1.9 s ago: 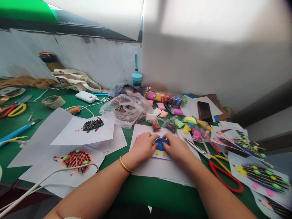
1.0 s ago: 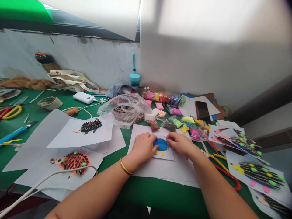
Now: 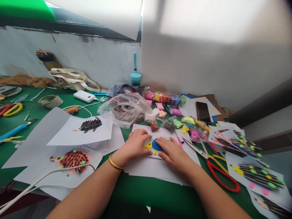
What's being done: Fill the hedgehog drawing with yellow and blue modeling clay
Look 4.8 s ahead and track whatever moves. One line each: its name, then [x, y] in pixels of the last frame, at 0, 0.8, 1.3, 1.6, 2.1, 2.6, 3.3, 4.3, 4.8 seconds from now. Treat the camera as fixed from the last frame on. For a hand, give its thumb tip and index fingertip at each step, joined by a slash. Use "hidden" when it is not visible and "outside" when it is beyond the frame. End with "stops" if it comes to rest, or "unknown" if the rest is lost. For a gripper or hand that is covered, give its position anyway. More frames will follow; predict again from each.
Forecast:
right hand: [160, 154]/[155, 142] [159, 153]/[154, 141] [159, 155]/[153, 147] [158, 156]/[152, 148] [157, 152]/[153, 144] [156, 150]/[153, 143] [156, 148]/[153, 142] stops

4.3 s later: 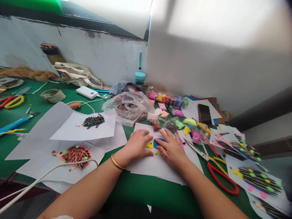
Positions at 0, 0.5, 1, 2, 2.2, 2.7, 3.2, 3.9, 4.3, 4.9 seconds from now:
right hand: [158, 146]/[155, 140] [158, 146]/[154, 140] [160, 143]/[157, 139] [160, 151]/[155, 149] [159, 152]/[154, 149] [160, 151]/[154, 150] [160, 151]/[154, 150] [163, 151]/[156, 151] [162, 152]/[156, 151] [165, 151]/[158, 151]

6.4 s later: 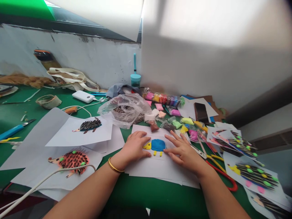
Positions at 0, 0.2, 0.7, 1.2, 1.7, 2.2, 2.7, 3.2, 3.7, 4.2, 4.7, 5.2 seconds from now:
right hand: [170, 153]/[163, 152] [170, 154]/[162, 151] [172, 154]/[164, 151] [167, 156]/[159, 148] [162, 159]/[157, 146] [166, 155]/[162, 142] [168, 157]/[164, 148] [169, 155]/[164, 149] [168, 156]/[163, 151] [169, 154]/[164, 151] [169, 154]/[164, 146] [169, 153]/[166, 140]

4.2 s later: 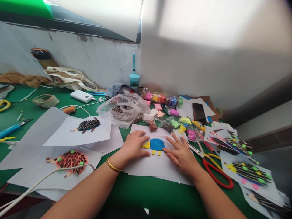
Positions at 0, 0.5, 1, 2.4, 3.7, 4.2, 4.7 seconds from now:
right hand: [168, 154]/[163, 150] [168, 153]/[163, 146] [167, 152]/[164, 139] [165, 155]/[160, 146] [169, 151]/[163, 147] stops

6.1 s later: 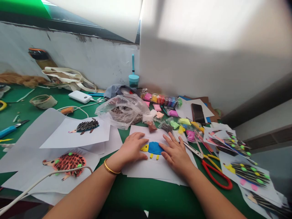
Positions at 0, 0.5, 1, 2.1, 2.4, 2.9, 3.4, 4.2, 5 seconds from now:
right hand: [163, 152]/[159, 145] [162, 151]/[159, 140] [164, 149]/[158, 147] [160, 149]/[155, 145] [160, 148]/[155, 143] [161, 147]/[155, 142] [162, 147]/[155, 143] [166, 146]/[160, 145] [168, 149]/[162, 150]

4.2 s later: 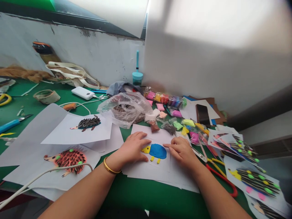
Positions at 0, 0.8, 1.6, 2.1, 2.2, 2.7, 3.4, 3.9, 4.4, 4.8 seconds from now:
right hand: [169, 147]/[162, 146] [171, 151]/[164, 150] [161, 151]/[156, 144] [160, 153]/[153, 149] [159, 153]/[153, 148] [159, 151]/[153, 147] [158, 148]/[152, 145] [159, 147]/[152, 144] [159, 147]/[152, 144] [158, 151]/[151, 149]

